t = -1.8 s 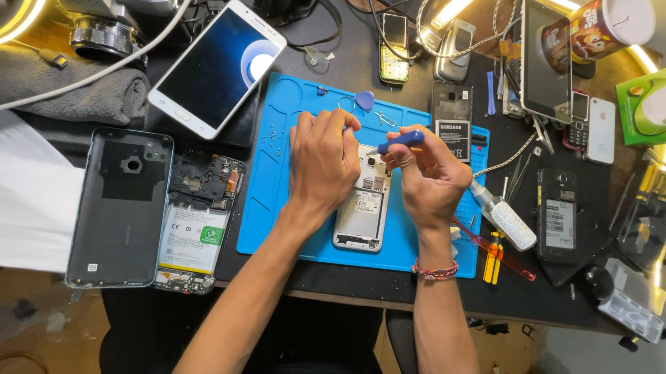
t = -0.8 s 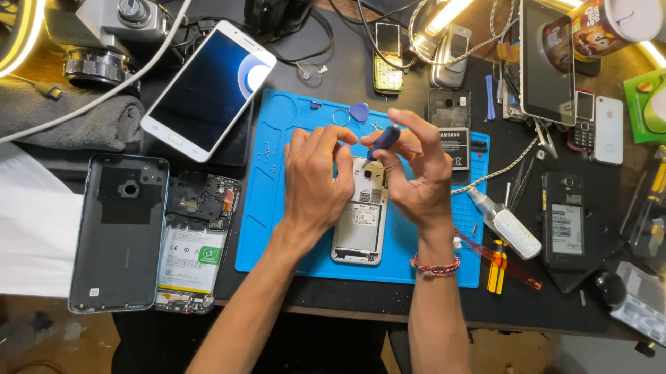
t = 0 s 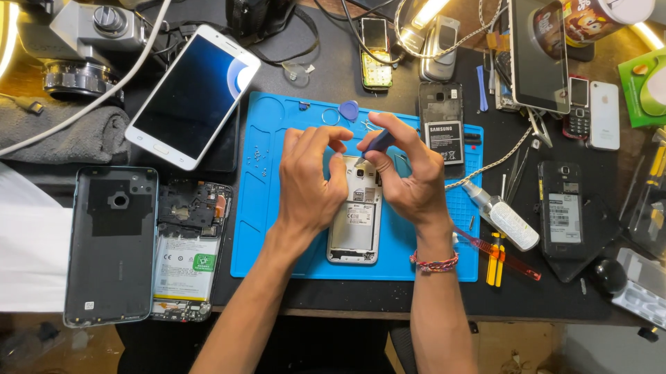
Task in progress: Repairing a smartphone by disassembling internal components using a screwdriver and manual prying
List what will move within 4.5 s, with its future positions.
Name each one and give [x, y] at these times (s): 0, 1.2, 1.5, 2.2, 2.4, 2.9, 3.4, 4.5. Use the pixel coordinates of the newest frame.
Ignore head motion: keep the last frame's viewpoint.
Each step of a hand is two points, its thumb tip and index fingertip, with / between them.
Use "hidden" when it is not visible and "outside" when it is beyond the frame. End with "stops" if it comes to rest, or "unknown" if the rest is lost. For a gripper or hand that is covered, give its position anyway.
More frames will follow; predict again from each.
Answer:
blue-handled screwdriver: [377, 144] [381, 146] [366, 153] [370, 157] [370, 158] [375, 155] [384, 152] [377, 157]
left hand: [333, 159]/[349, 139] [331, 157]/[349, 145] [338, 162]/[360, 147] [370, 160]/[372, 153] [373, 161]/[368, 153] [375, 161]/[371, 153] [377, 160]/[373, 143] [370, 159]/[368, 130]
right hand: [366, 149]/[372, 113] [369, 145]/[375, 116] [349, 155]/[366, 144] [360, 156]/[373, 154] [361, 160]/[371, 147] [362, 163]/[369, 138] [367, 155]/[382, 135] [365, 153]/[369, 140]

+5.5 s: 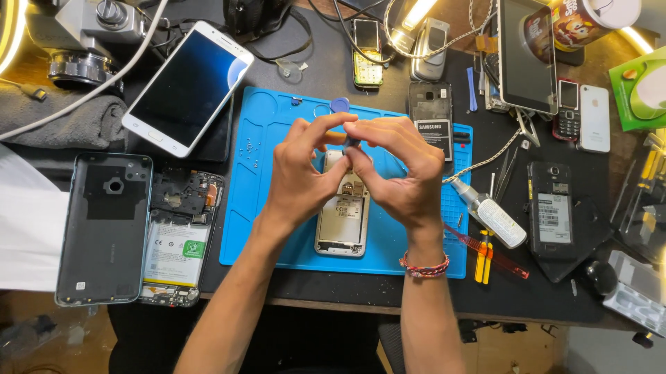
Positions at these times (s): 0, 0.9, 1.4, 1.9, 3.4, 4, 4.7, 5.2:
blue-handled screwdriver: [352, 141] [356, 139] [332, 146] [327, 163] [395, 128] [426, 113] [349, 134] [329, 139]
left hand: [352, 155]/[356, 121] [357, 151]/[354, 117] [349, 151]/[352, 123] [346, 159]/[353, 148] [348, 153]/[357, 135] [359, 121]/[368, 101] [295, 144]/[324, 130] [296, 147]/[322, 136]
right hand: [344, 144]/[347, 130] [348, 144]/[359, 126] [338, 149]/[346, 146] [327, 161]/[328, 148] [385, 122]/[414, 105] [419, 108]/[446, 97] [339, 138]/[362, 119] [326, 144]/[337, 129]

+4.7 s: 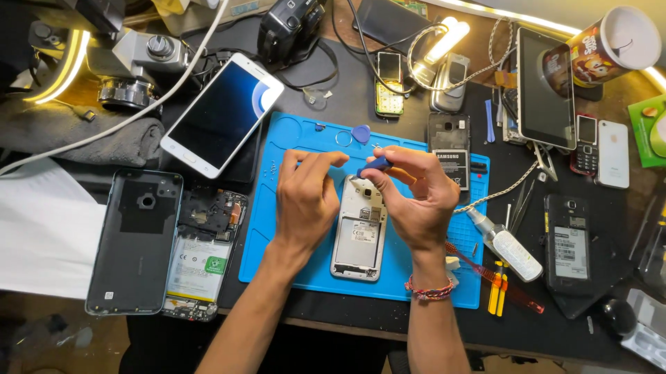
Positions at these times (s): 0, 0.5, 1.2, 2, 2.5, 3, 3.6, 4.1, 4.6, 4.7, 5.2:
blue-handled screwdriver: [374, 166] [354, 171] [359, 173] [356, 173] [363, 175] [360, 173] [358, 176] [361, 174] [361, 176] stops
left hand: [319, 170]/[348, 160] [320, 174]/[346, 165] [357, 185]/[361, 154] [363, 179]/[359, 149] [365, 182]/[364, 145] [361, 178]/[358, 154] [321, 188]/[348, 147] [315, 186]/[343, 150] [318, 189]/[349, 162] stops
right hand: [364, 169]/[387, 154] [351, 175]/[364, 162] [356, 176]/[356, 161] [343, 177]/[350, 158] [347, 174]/[359, 151] [345, 175]/[367, 165] [355, 173]/[358, 160] [352, 173]/[365, 155] [358, 175]/[360, 161] stops

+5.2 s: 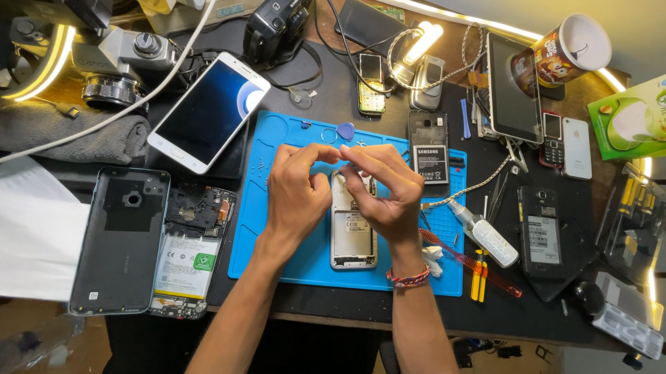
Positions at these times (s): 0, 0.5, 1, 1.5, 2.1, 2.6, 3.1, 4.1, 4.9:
blue-handled screwdriver: [351, 166] [351, 165] [339, 174] [348, 159] [361, 155] [359, 154] [358, 155] [348, 166] [357, 162]
left hand: [308, 182]/[336, 158] [311, 181]/[337, 156] [320, 182]/[340, 159] [312, 176]/[339, 158] [315, 178]/[339, 156] [313, 177]/[339, 154] [312, 176]/[339, 157] [315, 178]/[339, 163] [330, 178]/[334, 175]
right hand: [342, 165]/[341, 151] [333, 169]/[357, 157] [325, 171]/[337, 166] [337, 164]/[346, 142] [351, 157]/[362, 132] [350, 158]/[359, 132] [348, 159]/[358, 132] [337, 168]/[348, 151] [360, 159]/[358, 133]

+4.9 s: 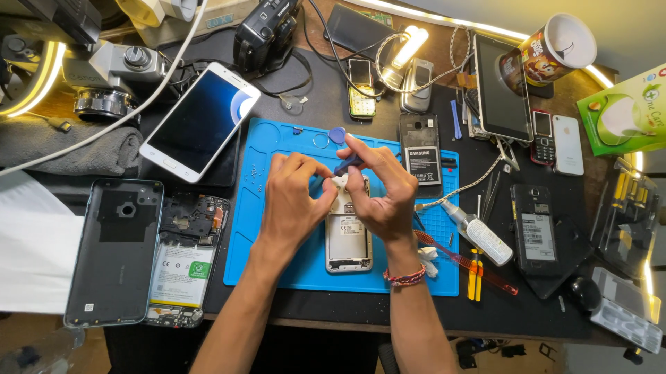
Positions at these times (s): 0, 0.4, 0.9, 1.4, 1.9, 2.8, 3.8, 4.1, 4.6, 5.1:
blue-handled screwdriver: [347, 165] [363, 161] [405, 152] [391, 160] [389, 164] [393, 155] [393, 158] [387, 157] [390, 161] [384, 162]
left hand: [323, 182]/[327, 179] [326, 179]/[324, 184] [336, 178]/[328, 180] [329, 182]/[319, 174] [337, 189]/[321, 178] [329, 185]/[326, 179] [338, 185]/[335, 181] [335, 181]/[333, 183] [341, 182]/[323, 176] [332, 164]/[331, 173]
right hand: [350, 162]/[346, 137] [368, 159]/[366, 136] [411, 152]/[413, 128] [392, 158]/[393, 133] [385, 164]/[377, 142] [392, 162]/[389, 139] [385, 160]/[390, 132] [379, 154]/[387, 132] [382, 155]/[384, 136] [375, 157]/[378, 138]

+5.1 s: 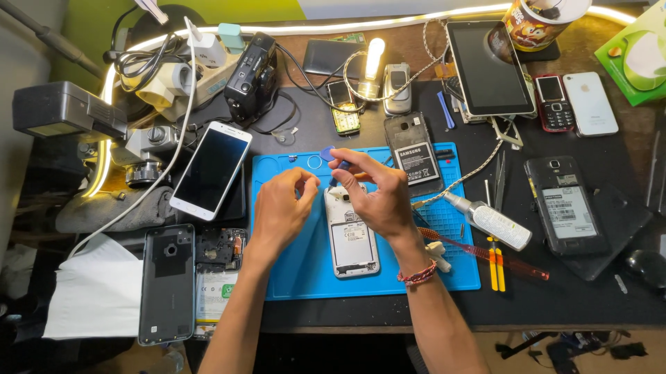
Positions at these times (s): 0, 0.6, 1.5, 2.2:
blue-handled screwdriver: [340, 170] [330, 175] [321, 177] [346, 164]
left hand: [312, 180]/[315, 188] [323, 195]/[329, 177] [331, 189]/[331, 175] [325, 194]/[323, 197]
right hand: [332, 168]/[329, 151] [324, 181]/[319, 162] [318, 182]/[316, 165] [339, 170]/[347, 142]

